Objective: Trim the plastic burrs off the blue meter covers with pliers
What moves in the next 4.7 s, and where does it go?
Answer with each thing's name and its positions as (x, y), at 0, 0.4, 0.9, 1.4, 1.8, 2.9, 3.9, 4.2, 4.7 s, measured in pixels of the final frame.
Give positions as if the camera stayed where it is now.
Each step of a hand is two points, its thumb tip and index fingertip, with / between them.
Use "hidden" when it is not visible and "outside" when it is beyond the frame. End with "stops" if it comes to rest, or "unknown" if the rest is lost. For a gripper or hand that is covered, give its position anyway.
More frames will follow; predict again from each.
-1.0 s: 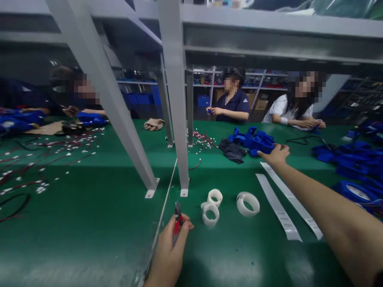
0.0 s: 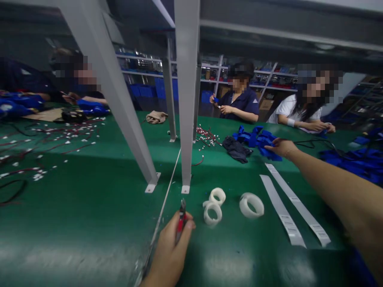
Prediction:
red-handled cutting pliers: (181, 221) (166, 217) (150, 223) hidden outside (234, 280) (244, 275) outside outside
blue plastic meter cover: hidden (277, 196) outside outside outside (318, 280) outside outside outside
blue plastic meter cover: hidden (282, 206) outside stops
blue plastic meter cover: hidden (266, 188) outside stops
left hand: (191, 217)/(193, 218) (178, 215)/(180, 212) (161, 219)/(162, 214) unknown
right hand: (268, 143)/(275, 142) (271, 195)/(275, 178) outside/(219, 284) unknown

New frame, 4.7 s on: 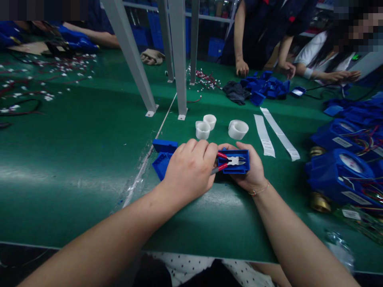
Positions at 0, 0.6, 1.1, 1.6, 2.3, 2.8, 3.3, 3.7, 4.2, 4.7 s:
blue plastic meter cover: (233, 162) (233, 163) (232, 163) (233, 163) (233, 163) (233, 164) (231, 165) (230, 167) (236, 157) (235, 152)
left hand: (208, 162)/(212, 154) (208, 162)/(212, 154) (207, 163)/(211, 156) (207, 163)/(211, 156) (207, 163)/(211, 157) (208, 163)/(211, 156) (208, 163)/(211, 155) (208, 164)/(208, 161) (205, 156)/(210, 147) (224, 163)/(221, 159)
right hand: (236, 141)/(219, 148) (234, 141)/(218, 149) (234, 142)/(218, 150) (234, 142)/(218, 149) (234, 143)/(219, 150) (234, 143)/(218, 150) (233, 145)/(217, 151) (234, 143)/(216, 154) (264, 147)/(219, 145) (245, 142)/(236, 136)

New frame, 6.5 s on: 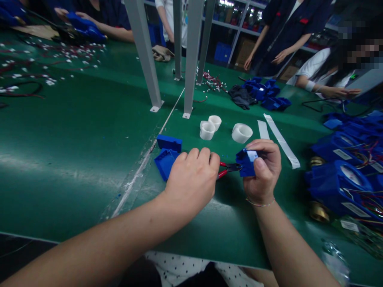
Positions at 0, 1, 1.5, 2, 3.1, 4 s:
red-handled cutting pliers: (226, 168) (217, 143) (217, 153) (227, 159) (217, 152) (217, 155)
blue plastic meter cover: (247, 163) (248, 158) (241, 166) (236, 178) (249, 158) (249, 159)
left hand: (209, 169)/(211, 165) (211, 148)/(213, 137) (204, 152)/(208, 144) (229, 165)/(231, 154) (205, 154)/(209, 142) (206, 159)/(202, 156)
right hand: (254, 157)/(249, 152) (266, 137)/(242, 142) (243, 142)/(230, 151) (244, 141)/(218, 160) (267, 140)/(248, 146) (271, 140)/(247, 147)

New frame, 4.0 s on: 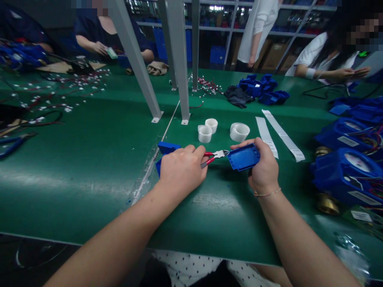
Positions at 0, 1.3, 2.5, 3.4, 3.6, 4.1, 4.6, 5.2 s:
red-handled cutting pliers: (213, 156) (213, 155) (214, 157) (216, 157) (209, 149) (212, 156) (198, 143) (147, 127)
blue plastic meter cover: (244, 157) (234, 155) (234, 155) (234, 154) (233, 154) (239, 148) (270, 164) (274, 166)
blue plastic meter cover: (159, 167) (159, 167) (159, 167) (159, 167) (159, 167) (159, 167) (159, 167) (169, 177)
left hand: (203, 160)/(199, 158) (215, 160)/(211, 165) (217, 161)/(211, 170) (222, 159)/(212, 175) (219, 150)/(214, 163) (222, 157)/(219, 154) (211, 142)/(210, 141) (155, 123)/(161, 124)
right hand: (262, 136)/(241, 145) (218, 170)/(231, 137) (216, 169)/(233, 137) (215, 168)/(234, 136) (217, 168)/(234, 135) (241, 147)/(241, 143) (260, 172)/(264, 156) (169, 197)/(170, 162)

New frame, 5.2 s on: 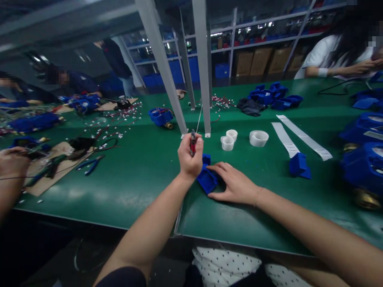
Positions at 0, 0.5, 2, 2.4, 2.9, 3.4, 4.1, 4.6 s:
red-handled cutting pliers: (193, 143) (210, 156) (224, 154) (230, 160) (231, 163) (231, 163) (231, 164) (231, 161)
blue plastic meter cover: (207, 180) (262, 147) (243, 159) (242, 160) (239, 164) (238, 163) (238, 163) (245, 159)
left hand: (199, 140)/(200, 140) (219, 151)/(219, 150) (225, 162)/(221, 152) (220, 165)/(220, 159) (221, 166)/(221, 161) (220, 164)/(221, 162) (220, 163)/(221, 160) (219, 161)/(221, 154)
right hand: (209, 196)/(206, 168) (283, 136)/(245, 144) (259, 146)/(240, 151) (252, 148)/(240, 151) (248, 151)/(235, 155) (246, 153)/(234, 156) (249, 147)/(229, 155) (261, 157)/(234, 147)

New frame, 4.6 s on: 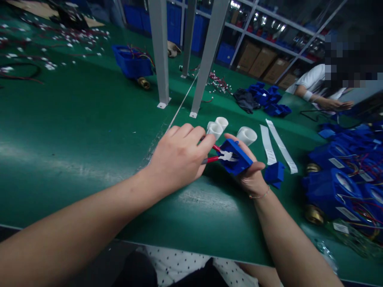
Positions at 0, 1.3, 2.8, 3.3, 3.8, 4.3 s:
red-handled cutting pliers: (218, 155) (214, 164) (209, 149) (209, 148) (210, 149) (211, 145)
blue plastic meter cover: (235, 157) (240, 161) (243, 159) (243, 158) (244, 159) (242, 151)
left hand: (203, 151)/(208, 143) (198, 162)/(199, 160) (197, 147)/(199, 142) (198, 150)/(197, 144) (199, 149)/(195, 147) (212, 150)/(205, 151)
right hand: (262, 162)/(227, 138) (224, 177)/(246, 171) (250, 137)/(226, 150) (252, 136)/(229, 148) (254, 135)/(229, 149) (247, 165)/(243, 135)

